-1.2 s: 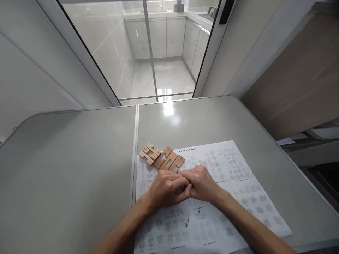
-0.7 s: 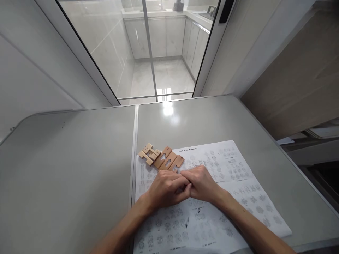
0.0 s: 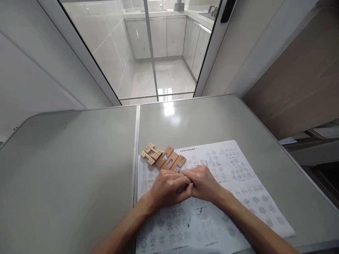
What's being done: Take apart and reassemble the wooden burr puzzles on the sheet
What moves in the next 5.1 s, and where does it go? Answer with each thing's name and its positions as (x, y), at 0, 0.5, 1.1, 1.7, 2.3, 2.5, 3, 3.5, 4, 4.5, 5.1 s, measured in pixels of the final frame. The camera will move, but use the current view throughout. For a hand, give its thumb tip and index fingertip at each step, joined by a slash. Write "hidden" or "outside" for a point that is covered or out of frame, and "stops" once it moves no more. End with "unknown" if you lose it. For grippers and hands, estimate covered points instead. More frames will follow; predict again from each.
left hand: (186, 182)/(183, 192) (186, 182)/(181, 191) (186, 182)/(181, 191) (187, 182)/(181, 191) (187, 182)/(181, 191) (186, 182)/(181, 191) (187, 182)/(182, 191) (186, 182)/(181, 191) (187, 182)/(183, 192) (153, 147)/(151, 143) (154, 148)/(155, 149)
right hand: (190, 184)/(193, 186) (190, 183)/(193, 185) (190, 183)/(193, 185) (190, 182)/(192, 185) (190, 182)/(193, 185) (190, 182)/(193, 185) (191, 183)/(192, 185) (190, 183)/(193, 186) (189, 181)/(193, 186) (182, 176)/(191, 185) (181, 176)/(191, 185)

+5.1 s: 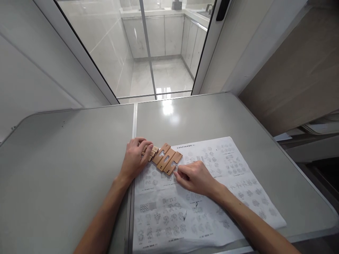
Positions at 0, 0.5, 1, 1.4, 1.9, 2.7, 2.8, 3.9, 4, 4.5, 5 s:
light wooden burr puzzle (bunch of notched sticks): (150, 152) (150, 154) (150, 155) (150, 155) (149, 155) (148, 159) (149, 162) (174, 175) (174, 176) (168, 172) (173, 173)
single notched light wooden stick: hidden hidden hidden hidden hidden hidden hidden hidden hidden (181, 172) (182, 152)
left hand: (150, 145)/(152, 146) (148, 145)/(147, 151) (148, 145)/(147, 154) (148, 145)/(148, 154) (145, 145)/(147, 153) (141, 147)/(143, 160) (141, 148)/(143, 163) (167, 161)/(168, 178) (170, 162)/(168, 179) (160, 149)/(171, 173) (167, 152)/(181, 180)
right hand: (177, 172)/(186, 180) (178, 172)/(187, 180) (178, 172)/(187, 180) (178, 172)/(187, 180) (178, 172)/(187, 180) (178, 173)/(186, 181) (177, 173)/(186, 182) (174, 188)/(182, 190) (174, 188)/(182, 190) (180, 175)/(188, 183) (191, 153)/(184, 166)

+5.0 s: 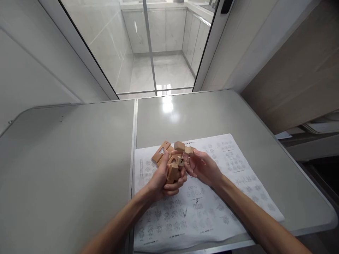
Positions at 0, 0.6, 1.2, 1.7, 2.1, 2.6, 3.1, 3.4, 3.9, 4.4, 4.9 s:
light wooden burr puzzle (bunch of notched sticks): (174, 169) (173, 166) (178, 157) (183, 159) (180, 159) (179, 158) (178, 158) (179, 157) (179, 158) (179, 160) (179, 161)
single notched light wooden stick: (183, 148) (199, 138) (207, 134) (203, 138) (195, 142) (194, 142) (193, 143) (195, 141) (197, 143) (200, 145) (200, 146)
left hand: (167, 147)/(181, 175) (167, 148)/(182, 161) (185, 167)/(186, 147) (190, 168)/(185, 148) (189, 168)/(181, 146) (187, 167)/(177, 143) (187, 171)/(176, 147) (178, 162)/(176, 147) (176, 159)/(175, 152) (178, 159)/(176, 155) (177, 161)/(176, 156)
right hand: (192, 149)/(185, 162) (205, 140)/(201, 150) (212, 136)/(208, 147) (209, 140)/(205, 151) (203, 145)/(198, 157) (201, 145)/(198, 155) (200, 146)/(198, 157) (201, 144)/(198, 155) (199, 147)/(197, 159) (204, 149)/(201, 162) (205, 150)/(201, 164)

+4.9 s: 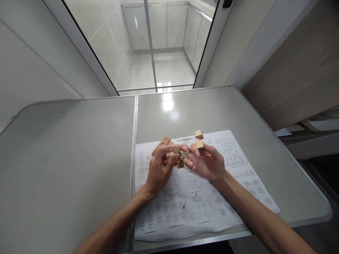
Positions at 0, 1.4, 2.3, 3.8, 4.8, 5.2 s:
light wooden burr puzzle (bunch of notched sticks): (178, 155) (178, 158) (172, 150) (180, 154) (179, 157) (180, 154)
single notched light wooden stick: (199, 140) (200, 140) (188, 142) (184, 142) stops
left hand: (176, 155)/(175, 151) (178, 157)/(180, 150) (172, 147)/(174, 141) (190, 167)/(184, 146) (190, 167)/(187, 152) (189, 166)/(182, 146)
right hand: (204, 144)/(200, 158) (206, 144)/(200, 158) (186, 147)/(194, 156) (187, 151)/(185, 150) (187, 156)/(184, 154) (189, 153)/(187, 154)

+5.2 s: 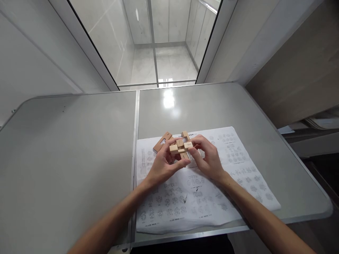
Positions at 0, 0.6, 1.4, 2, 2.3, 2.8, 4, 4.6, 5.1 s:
light wooden burr puzzle (bunch of notched sticks): (181, 149) (182, 151) (182, 153) (179, 148) (175, 144) (174, 143) (181, 150) stops
single notched light wooden stick: (185, 136) (185, 136) (185, 136) (185, 136) (187, 139) (188, 137) (190, 152) (186, 154) (182, 149)
left hand: (190, 161)/(184, 141) (183, 153)/(184, 143) (194, 168)/(186, 145) (191, 161)/(182, 142) (186, 155)/(176, 137) (185, 154)/(174, 136) (191, 163)/(182, 140) (192, 163)/(184, 142) (193, 166)/(183, 141)
right hand: (190, 148)/(189, 149) (188, 147)/(190, 151) (188, 145)/(193, 155) (197, 136)/(197, 152) (191, 140)/(193, 139) (189, 140)/(191, 137) (191, 150)/(184, 155) (184, 153)/(179, 156) unknown

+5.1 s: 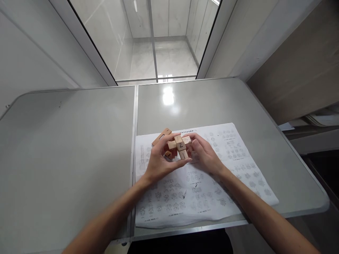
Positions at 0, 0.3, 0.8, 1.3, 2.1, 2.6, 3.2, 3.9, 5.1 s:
light wooden burr puzzle (bunch of notched sticks): (180, 147) (182, 149) (182, 151) (182, 152) (216, 122) (222, 123) stops
single notched light wooden stick: (181, 145) (182, 146) (185, 151) (186, 151) hidden hidden hidden hidden hidden
flat brown wooden plate with T-shaped slot: (162, 136) (162, 136) (162, 136) (162, 136) (166, 134) (171, 136) (170, 139) (171, 139) (169, 136)
flat brown wooden plate with oval slot: hidden hidden hidden hidden (170, 141) (173, 143) (174, 145) (175, 146) (171, 143)
flat brown wooden plate with side notch: hidden hidden hidden hidden (176, 146) (179, 148) (181, 152) (178, 156) (179, 157)
left hand: (192, 162)/(182, 137) (193, 166)/(186, 141) (193, 165)/(184, 141) (192, 162)/(183, 140) (176, 147)/(169, 131) (179, 151)/(176, 134) (171, 145)/(170, 135) (171, 145)/(169, 136) (173, 146)/(169, 140)

